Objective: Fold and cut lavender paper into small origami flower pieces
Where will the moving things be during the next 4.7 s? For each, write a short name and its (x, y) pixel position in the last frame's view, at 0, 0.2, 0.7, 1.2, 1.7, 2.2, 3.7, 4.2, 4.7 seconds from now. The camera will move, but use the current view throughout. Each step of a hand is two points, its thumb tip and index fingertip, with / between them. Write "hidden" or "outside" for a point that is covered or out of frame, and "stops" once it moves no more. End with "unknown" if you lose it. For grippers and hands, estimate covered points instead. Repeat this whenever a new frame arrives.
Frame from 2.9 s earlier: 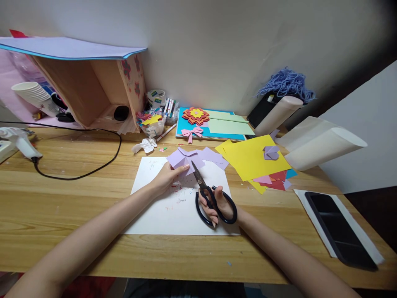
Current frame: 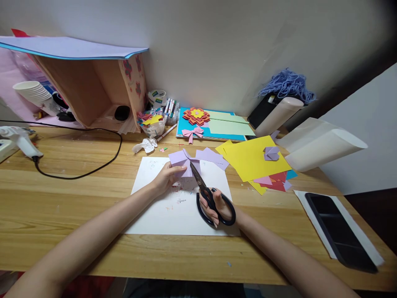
black-handled scissors: (207, 194) (207, 194) (208, 194) (208, 194) (231, 169) (227, 172) (228, 177) (225, 177) (224, 179)
folded lavender origami paper: (184, 162) (184, 162) (185, 161) (186, 162) (191, 179) (197, 178) (198, 176) (198, 176) (198, 172)
left hand: (187, 167)/(189, 161) (187, 167)/(189, 161) (189, 168)/(191, 160) (189, 167)/(191, 162) (187, 179)/(193, 174) (194, 175)/(199, 172) (199, 177)/(202, 172) (195, 171)/(202, 173) (201, 180)/(200, 181)
right hand: (217, 192)/(204, 206) (218, 191)/(204, 206) (223, 187)/(205, 205) (223, 185)/(205, 205) (219, 169)/(222, 179) (208, 183)/(218, 179) (209, 179)/(218, 178) (206, 181)/(217, 180) (206, 179)/(212, 180)

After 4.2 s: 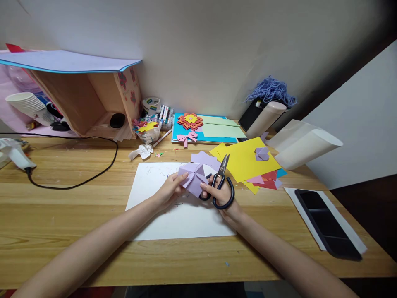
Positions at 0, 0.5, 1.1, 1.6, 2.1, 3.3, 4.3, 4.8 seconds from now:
black-handled scissors: (219, 179) (217, 180) (204, 195) (204, 198) (205, 199) stops
folded lavender origami paper: (194, 179) (193, 175) (162, 164) (165, 169) (167, 172) stops
left hand: (191, 175)/(197, 176) (196, 183)/(195, 184) (171, 169)/(169, 184) (176, 176)/(171, 191) (179, 179)/(174, 196) (179, 175)/(178, 198) stops
right hand: (201, 184)/(211, 182) (201, 182)/(207, 182) (194, 213)/(206, 201) (194, 212)/(207, 206) (208, 204)/(204, 211) (210, 201)/(204, 213) (209, 199)/(207, 211) (208, 200)/(208, 209)

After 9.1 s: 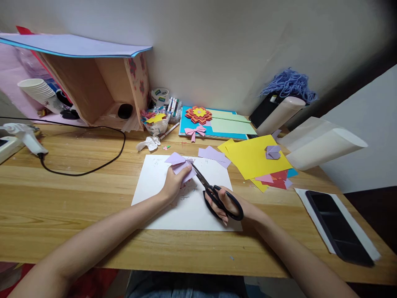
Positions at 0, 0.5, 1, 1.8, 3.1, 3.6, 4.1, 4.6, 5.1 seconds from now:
black-handled scissors: (211, 191) (212, 192) (212, 192) (211, 192) (211, 191) (211, 190) (212, 192) (241, 162) (243, 164)
folded lavender origami paper: (181, 164) (181, 165) (182, 165) (182, 165) (183, 165) (183, 165) (182, 165) (193, 167) (200, 175)
left hand: (191, 165)/(189, 167) (191, 165)/(189, 167) (192, 166)/(190, 169) (192, 165)/(189, 167) (192, 167)/(190, 166) (190, 165)/(188, 164) (188, 162)/(188, 165) (195, 169)/(197, 166) (200, 175)/(201, 169)
right hand: (223, 191)/(210, 206) (223, 193)/(212, 205) (222, 194)/(212, 205) (217, 194)/(211, 204) (216, 195)/(212, 204) (215, 195)/(213, 202) (226, 190)/(212, 207) (237, 164)/(244, 167) (221, 168)/(218, 165)

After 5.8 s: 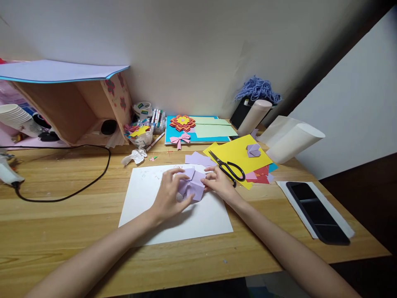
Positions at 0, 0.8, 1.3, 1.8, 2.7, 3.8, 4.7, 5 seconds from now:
left hand: (191, 194)/(189, 178) (189, 190)/(192, 190) (189, 186)/(189, 184) (188, 187)/(187, 174) (187, 189)/(190, 187) (187, 189)/(186, 185) (184, 191)/(189, 185) (185, 190)/(191, 185)
right hand: (200, 178)/(206, 172) (207, 191)/(196, 174) (190, 188)/(193, 174) (194, 183)/(194, 184) (194, 186)/(195, 188) (193, 186)/(195, 191) (196, 189)/(195, 191) (196, 190)/(194, 192)

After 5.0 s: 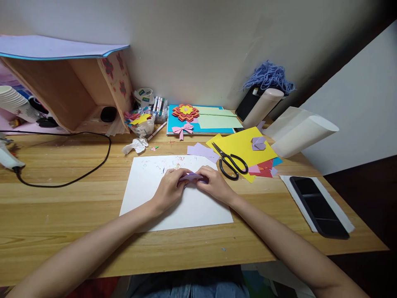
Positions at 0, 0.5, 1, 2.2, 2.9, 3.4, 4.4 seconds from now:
folded lavender origami paper: (192, 177) (192, 179) (192, 179) (190, 179) (188, 171) stops
left hand: (187, 180)/(193, 175) (185, 178)/(190, 178) (188, 179)/(191, 178) (189, 175)/(188, 175) (186, 180)/(192, 177) (197, 189)/(195, 186) (194, 181)/(190, 183)

